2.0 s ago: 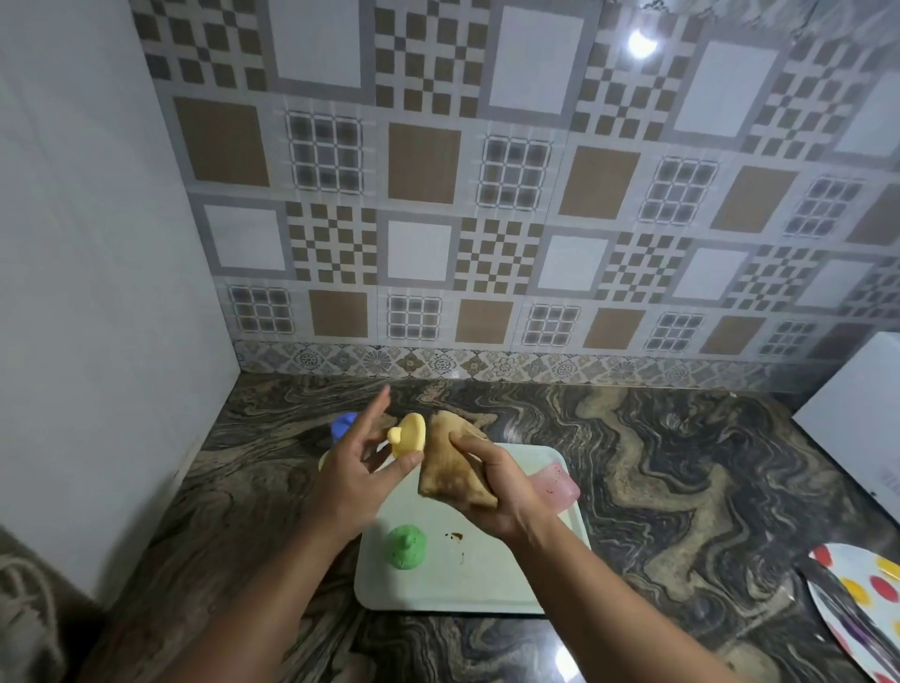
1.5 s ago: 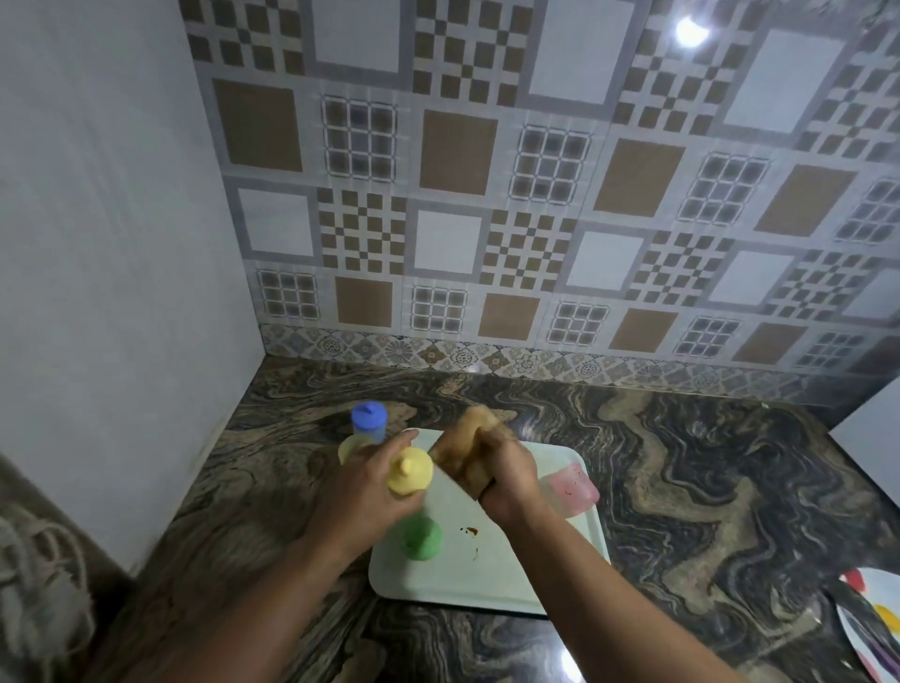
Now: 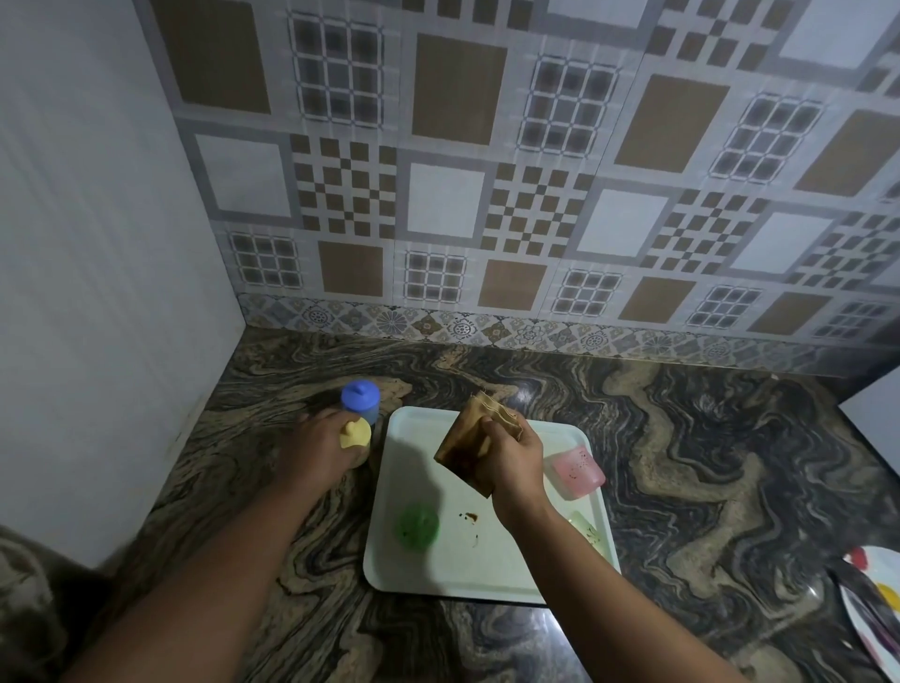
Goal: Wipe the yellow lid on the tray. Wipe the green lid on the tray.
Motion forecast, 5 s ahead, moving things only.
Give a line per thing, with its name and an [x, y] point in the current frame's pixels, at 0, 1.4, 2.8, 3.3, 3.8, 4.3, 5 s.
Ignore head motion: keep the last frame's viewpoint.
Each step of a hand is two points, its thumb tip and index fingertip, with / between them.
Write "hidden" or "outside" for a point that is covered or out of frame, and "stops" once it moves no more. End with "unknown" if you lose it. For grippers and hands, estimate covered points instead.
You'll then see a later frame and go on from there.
folded brown cloth: [471, 441] [669, 533] [551, 446] [549, 438] [535, 434] [516, 419] [465, 392]
translucent green cup: [586, 532] [592, 551] [561, 495] [574, 497] [557, 492] [513, 477] [461, 454]
left hand: [360, 451]/[355, 419] [567, 529]/[565, 524] [503, 483]/[513, 476] [531, 481]/[539, 481] [516, 478]/[528, 475] [482, 460]/[495, 460] [457, 418]/[471, 412]
right hand: [483, 426]/[479, 411] [669, 528]/[666, 519] [563, 440]/[528, 449] [568, 442]/[528, 450] [554, 437]/[510, 447] [531, 420]/[492, 430] [478, 415]/[460, 385]

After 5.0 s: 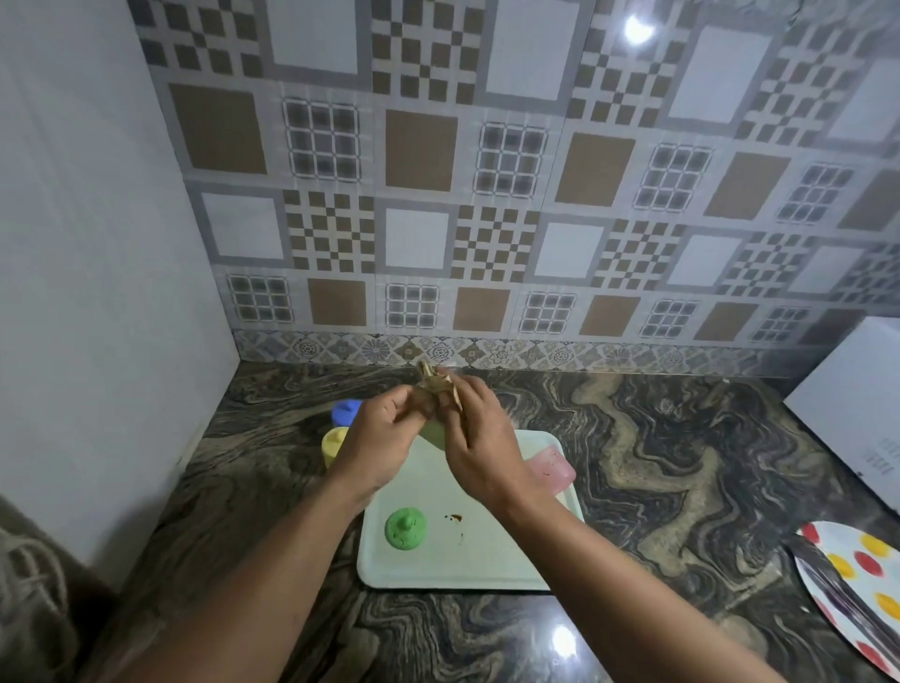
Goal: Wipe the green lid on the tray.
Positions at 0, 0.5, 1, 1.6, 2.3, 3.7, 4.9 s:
folded brown cloth: [437, 384] [429, 374] [443, 370] [462, 377] [441, 382] [479, 388] [475, 444]
translucent green cup: [433, 427] [427, 410] [427, 389] [445, 408] [432, 411] [349, 482] [330, 480]
left hand: [431, 407]/[443, 401] [419, 400]/[428, 394] [419, 375]/[423, 382] [434, 407]/[441, 406] [426, 409]/[426, 414] [361, 496]/[347, 473] [410, 548]/[397, 513]
right hand: [448, 402]/[433, 381] [447, 384]/[423, 370] [462, 385]/[443, 366] [473, 379]/[444, 383] [459, 389]/[433, 377] [497, 374]/[480, 392] [494, 435]/[480, 437]

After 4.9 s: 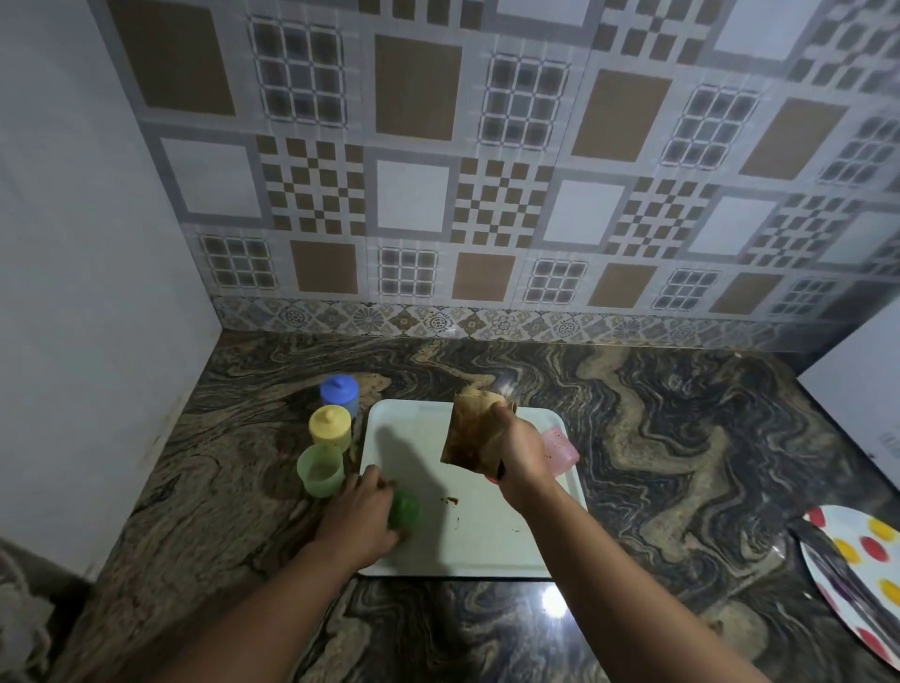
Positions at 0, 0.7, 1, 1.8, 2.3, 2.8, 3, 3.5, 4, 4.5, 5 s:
folded brown cloth: [474, 428] [451, 442] [450, 436] [423, 445] [432, 435] [433, 412] [418, 413] [451, 393] [440, 396] [448, 395] [447, 410]
green lid: [402, 513] [424, 452] [426, 446] [403, 431] [408, 435] [412, 436] [393, 414] [401, 405] [408, 400] [430, 422] [420, 424]
left hand: [404, 534]/[391, 496] [425, 461]/[409, 436] [415, 457]/[410, 430] [405, 443]/[418, 430] [403, 446]/[414, 437] [406, 444]/[415, 433] [394, 425]/[405, 412] [388, 417]/[399, 411] [418, 419]/[424, 395] [425, 423]/[433, 415] [412, 425]/[419, 414]
right hand: [495, 419]/[480, 421] [457, 439]/[433, 437] [454, 430]/[431, 430] [432, 475]/[425, 435] [440, 456]/[430, 423] [442, 423]/[429, 403] [422, 441]/[416, 397] [458, 380]/[434, 387] [444, 416]/[433, 389] [457, 401]/[433, 404] [460, 432]/[445, 400]

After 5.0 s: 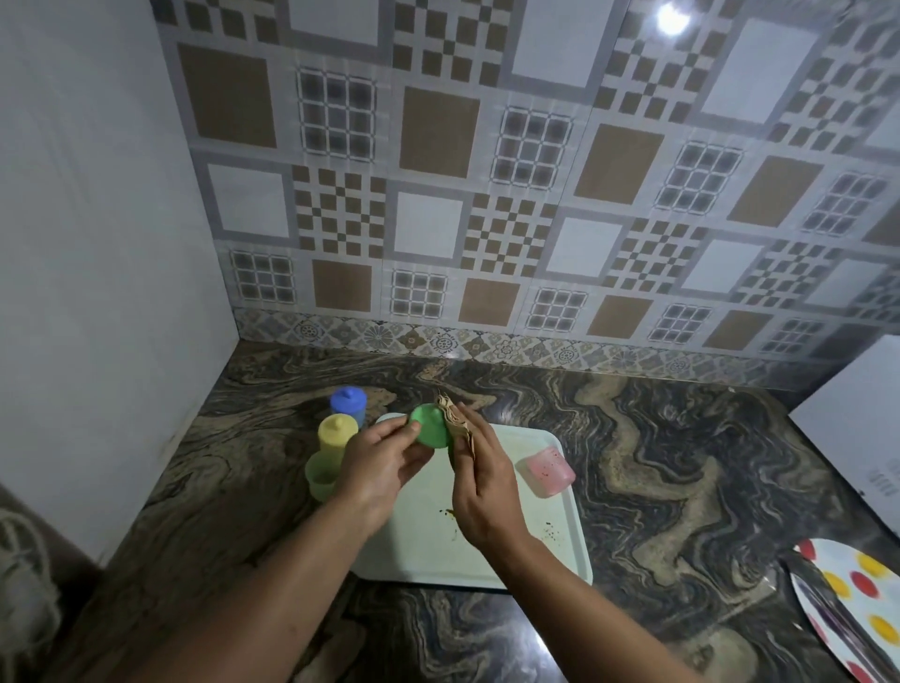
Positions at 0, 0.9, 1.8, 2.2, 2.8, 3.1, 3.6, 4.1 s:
folded brown cloth: [453, 418] [476, 472] [482, 443] [458, 470] [479, 538] [477, 493] [430, 502] [425, 474]
green lid: [429, 425] [456, 482] [463, 451] [428, 451] [408, 479] [418, 491] [410, 484] [406, 441]
left hand: [419, 430]/[426, 421] [439, 472]/[447, 465] [455, 463]/[468, 451] [427, 471]/[432, 459] [401, 481]/[395, 476] [412, 487]/[405, 481] [405, 503]/[412, 485] [403, 465]/[405, 451]
right hand: [464, 439]/[451, 409] [485, 470]/[468, 483] [496, 465]/[473, 431] [469, 480]/[455, 453] [469, 518]/[480, 541] [464, 478]/[460, 471] [440, 513]/[429, 489] [427, 483]/[415, 451]

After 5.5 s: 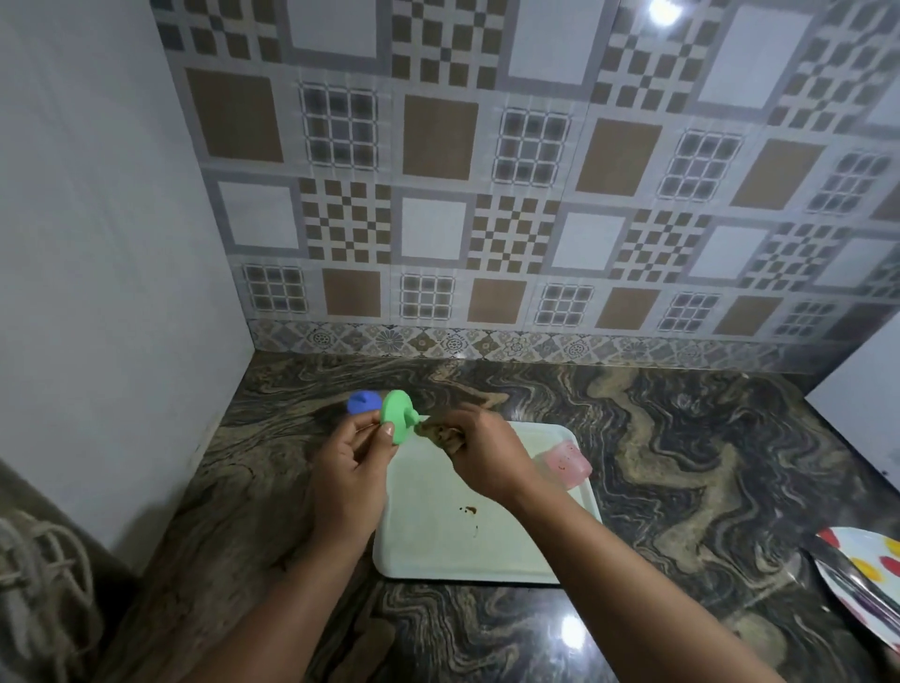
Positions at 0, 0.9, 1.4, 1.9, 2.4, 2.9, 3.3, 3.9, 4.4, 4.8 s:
folded brown cloth: [442, 435] [471, 406] [480, 414] [464, 446] [470, 446] [444, 429] [457, 443] [462, 471] [473, 449] [463, 452]
green lid: [399, 415] [420, 408] [425, 436] [429, 423] [439, 432] [433, 441] [422, 419] [435, 444] [353, 466] [355, 467]
left hand: [392, 425]/[391, 416] [401, 421]/[411, 409] [405, 432]/[410, 419] [407, 424]/[412, 409] [454, 453]/[427, 406] [427, 431]/[439, 421] [432, 442]/[419, 395] [444, 474]/[434, 400] [363, 484]/[350, 452] [365, 484]/[353, 453]
right hand: [453, 438]/[422, 416] [493, 423]/[465, 376] [501, 439]/[467, 391] [463, 434]/[445, 407] [459, 443]/[448, 421] [449, 442]/[431, 414] [458, 429]/[448, 422] [456, 445]/[444, 432] [481, 434]/[475, 431] [474, 439]/[466, 434]

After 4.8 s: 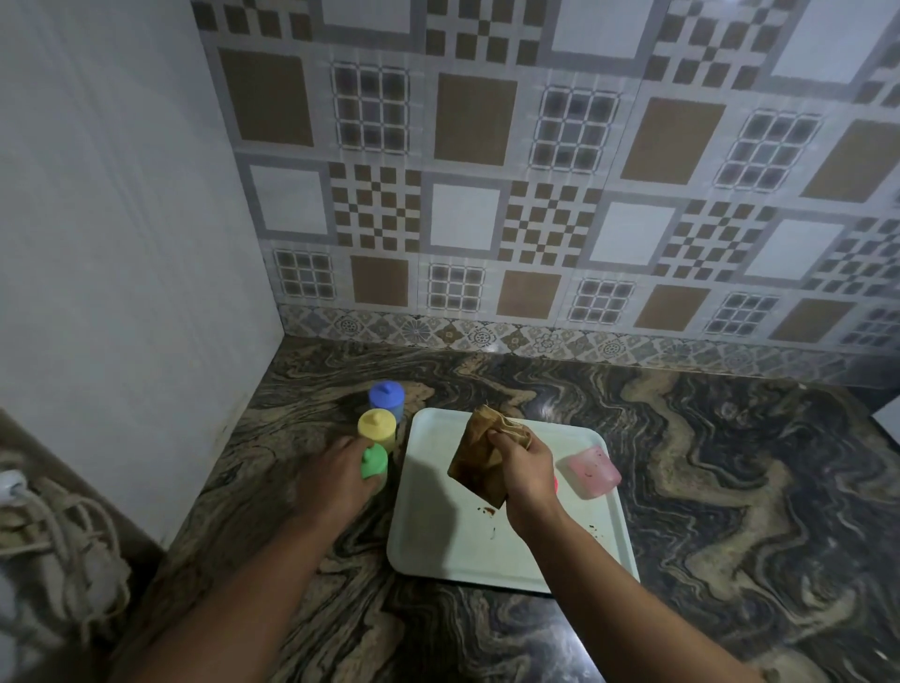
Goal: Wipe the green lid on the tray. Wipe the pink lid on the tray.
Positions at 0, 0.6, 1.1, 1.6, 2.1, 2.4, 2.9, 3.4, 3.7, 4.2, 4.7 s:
folded brown cloth: [482, 453] [474, 453] [485, 449] [586, 446] [684, 499] [693, 504] [686, 482] [560, 428] [512, 436] [481, 421] [490, 402]
translucent pink cup: [591, 472] [591, 472] [591, 472] [598, 474] [604, 475] [609, 480] [617, 463] [564, 474] [514, 467] [477, 462] [483, 436]
left hand: [382, 478]/[371, 445] [383, 479]/[374, 448] [383, 475]/[372, 440] [461, 450]/[445, 422] [583, 453]/[587, 455] [594, 459]/[605, 462] [591, 459]/[594, 459] [534, 465]/[545, 458] [495, 450]/[508, 442] [473, 441]/[484, 443] [477, 416]/[489, 417]
right hand: [494, 440]/[487, 435] [485, 440]/[480, 435] [493, 440]/[488, 435] [588, 449]/[591, 440] [704, 494]/[677, 483] [732, 506]/[690, 482] [700, 475]/[676, 466] [575, 430]/[545, 444] [526, 465]/[512, 426] [494, 443]/[484, 409] [496, 421]/[487, 392]

